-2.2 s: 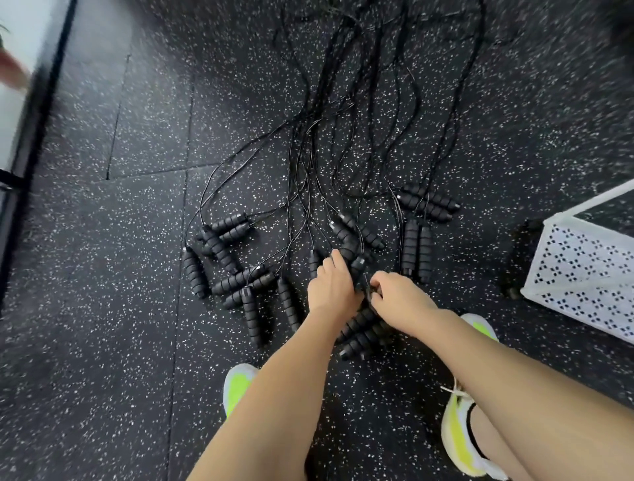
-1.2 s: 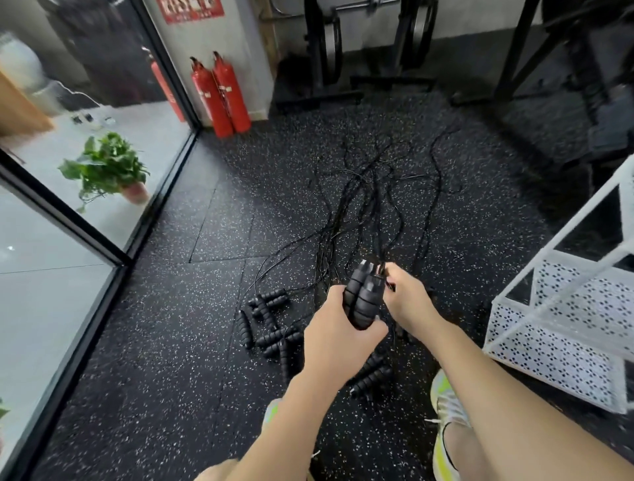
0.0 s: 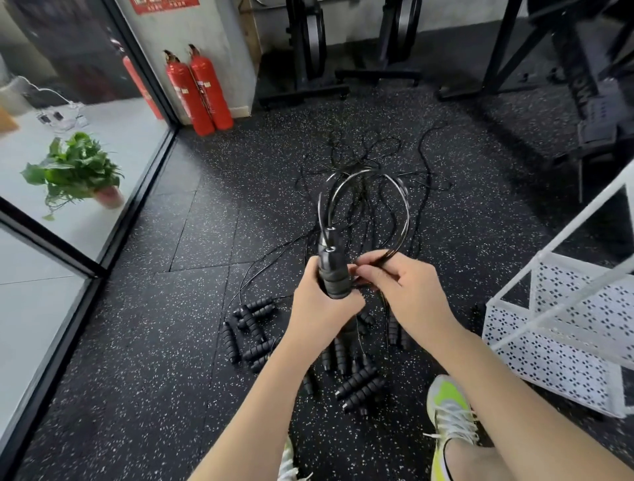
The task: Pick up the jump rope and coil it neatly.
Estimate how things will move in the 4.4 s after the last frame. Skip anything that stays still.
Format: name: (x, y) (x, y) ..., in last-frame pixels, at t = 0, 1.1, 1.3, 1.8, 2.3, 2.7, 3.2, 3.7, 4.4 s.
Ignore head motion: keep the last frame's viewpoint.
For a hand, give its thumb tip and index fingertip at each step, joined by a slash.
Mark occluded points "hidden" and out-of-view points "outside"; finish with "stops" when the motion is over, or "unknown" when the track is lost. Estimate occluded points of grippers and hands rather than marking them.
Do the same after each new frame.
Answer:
black jump rope with foam handles: (335, 275) (330, 283) (330, 294) (365, 312) (333, 293) (300, 275) (293, 270) (344, 274) (361, 294)
left hand: (356, 295)/(347, 271) (349, 287)/(343, 269) (347, 296)/(361, 267) (377, 335)/(393, 311) (362, 272)/(354, 267) (311, 237)/(307, 231) (311, 249)/(300, 239) (376, 261)/(358, 243) (342, 305)/(342, 279)
right hand: (362, 268)/(356, 264) (364, 280)/(369, 263) (393, 263)/(403, 247) (381, 239)/(361, 242) (377, 245)/(370, 241) (339, 301)/(333, 273) (353, 299)/(335, 303) (371, 253)/(362, 294) (369, 270)/(398, 301)

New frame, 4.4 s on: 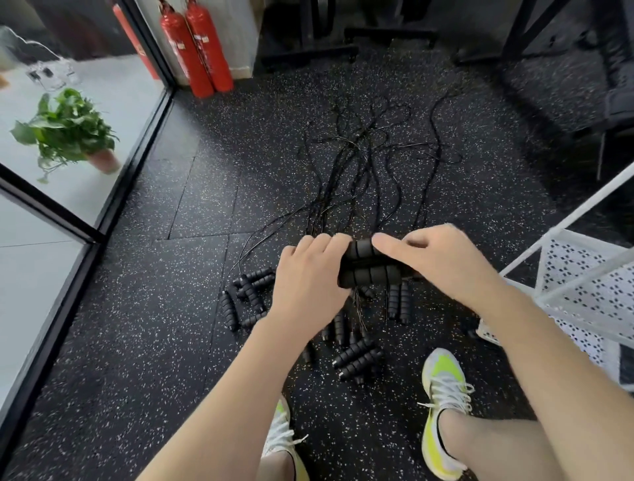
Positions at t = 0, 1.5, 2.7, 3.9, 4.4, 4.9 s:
black jump rope with foam handles: (365, 264) (350, 271) (344, 248) (377, 251) (351, 227) (369, 266)
left hand: (343, 275)/(345, 248) (324, 280)/(335, 254) (318, 266)/(322, 234) (349, 261)/(361, 228) (321, 243)/(326, 216) (347, 269)/(359, 239)
right hand: (376, 238)/(404, 272) (369, 277)/(366, 276) (369, 284)/(358, 276) (391, 255)/(380, 259) (358, 274)/(350, 257) (368, 262)/(386, 247)

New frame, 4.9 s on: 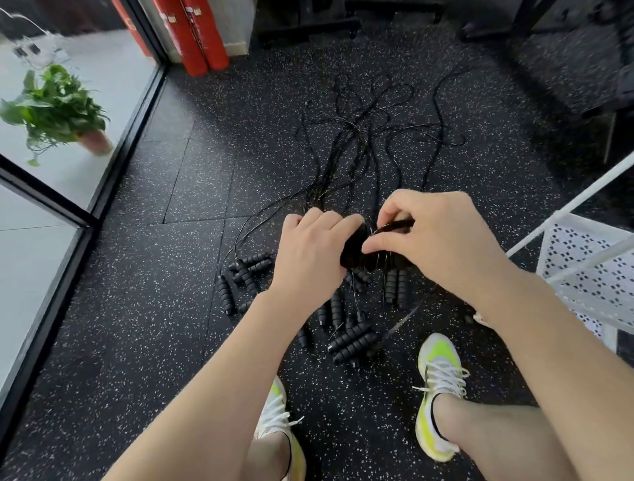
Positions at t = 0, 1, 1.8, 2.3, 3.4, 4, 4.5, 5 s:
black jump rope with foam handles: (364, 249) (370, 220) (361, 245) (404, 283) (368, 219) (404, 269) (414, 247) (375, 221)
left hand: (341, 252)/(354, 221) (351, 234)/(352, 196) (351, 259)/(349, 228) (367, 291)/(393, 250) (339, 252)/(339, 210) (367, 270)/(382, 237) (379, 272)/(388, 221) (342, 246)/(341, 201)
right hand: (361, 245)/(380, 228) (378, 238)/(372, 262) (358, 242)/(356, 239) (396, 255)/(399, 244) (367, 263)/(363, 265) (395, 240)/(396, 227) (411, 244)/(391, 242) (362, 263)/(365, 277)

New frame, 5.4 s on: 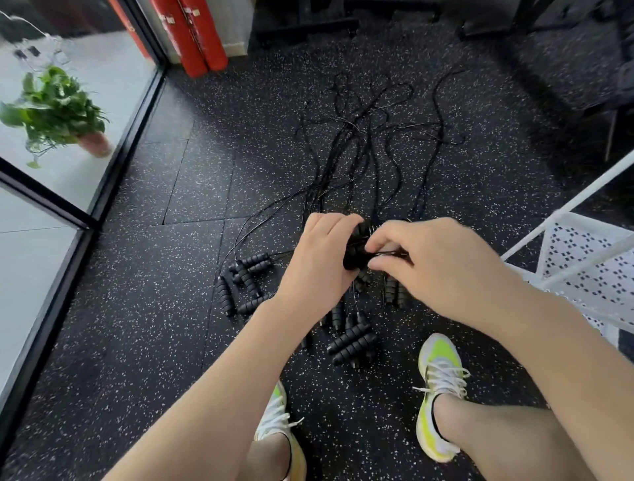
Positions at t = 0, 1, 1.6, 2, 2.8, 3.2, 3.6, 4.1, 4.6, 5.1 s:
black jump rope with foam handles: (363, 249) (404, 228) (402, 203) (400, 198) (382, 199) (396, 198) (401, 192) (363, 182) (358, 179) (353, 180)
left hand: (352, 262)/(357, 223) (386, 265)/(361, 202) (376, 278)/(354, 200) (391, 251)/(376, 209) (362, 241)/(356, 199) (368, 248)/(367, 196) (392, 247)/(379, 209) (356, 217)/(349, 205) (348, 212)/(339, 198) (342, 214)/(331, 196)
right hand: (367, 255)/(362, 244) (399, 255)/(405, 269) (369, 226)/(387, 249) (382, 222)/(392, 246) (394, 256)/(378, 204) (400, 210)/(398, 207) (397, 214)/(391, 206) (395, 221)/(377, 203) (404, 214)/(390, 210) (401, 220)/(375, 195)

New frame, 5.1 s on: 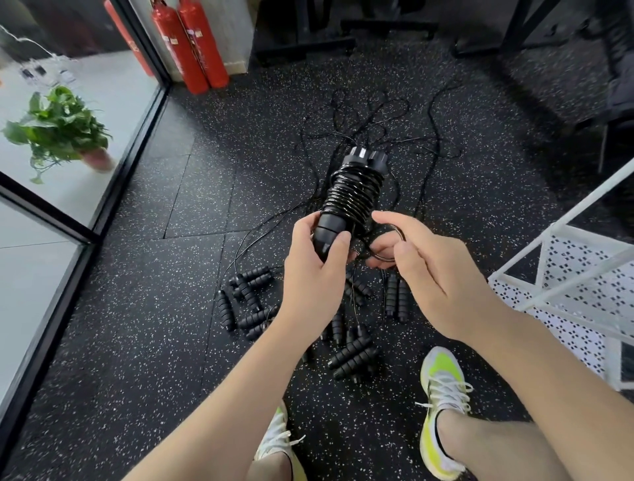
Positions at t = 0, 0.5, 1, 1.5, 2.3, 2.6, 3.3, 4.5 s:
black jump rope with foam handles: (352, 200) (361, 205) (368, 207) (364, 213) (377, 215) (371, 216) (380, 211) (367, 215)
left hand: (342, 232)/(331, 215) (352, 237)/(342, 221) (362, 243)/(350, 223) (355, 250)/(345, 229) (364, 252)/(360, 232) (364, 252)/(356, 237) (376, 252)/(366, 239) (364, 239)/(351, 237)
right hand: (399, 240)/(374, 215) (384, 227)/(372, 218) (375, 227)/(373, 226) (369, 246)/(366, 248) (373, 240)/(385, 239) (367, 237)/(385, 236) (381, 228)/(400, 226) (373, 255)/(368, 247)

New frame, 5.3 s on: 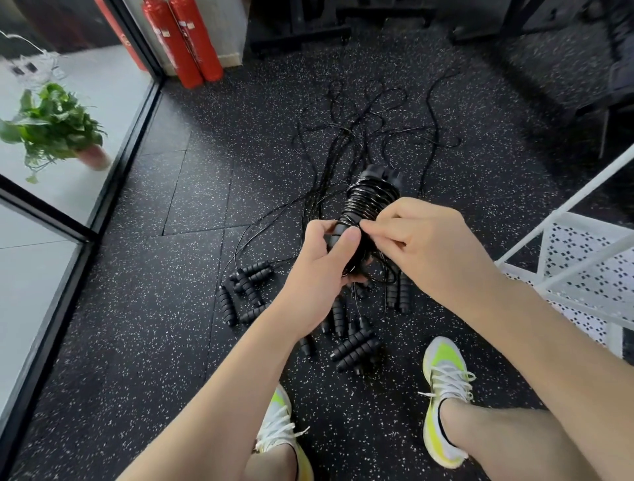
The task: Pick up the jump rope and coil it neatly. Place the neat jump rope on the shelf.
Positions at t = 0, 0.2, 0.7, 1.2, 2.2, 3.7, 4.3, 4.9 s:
black jump rope with foam handles: (367, 210) (364, 217) (378, 211) (388, 221) (559, 250) hidden hidden hidden
left hand: (352, 232)/(351, 231) (358, 236)/(351, 235) (350, 224)/(359, 229) (372, 238)/(372, 241) (486, 257)/(475, 251) unknown
right hand: (373, 227)/(366, 221) (371, 236)/(364, 231) (397, 218)/(401, 213) (410, 199)/(409, 203) (587, 171)/(591, 156) unknown

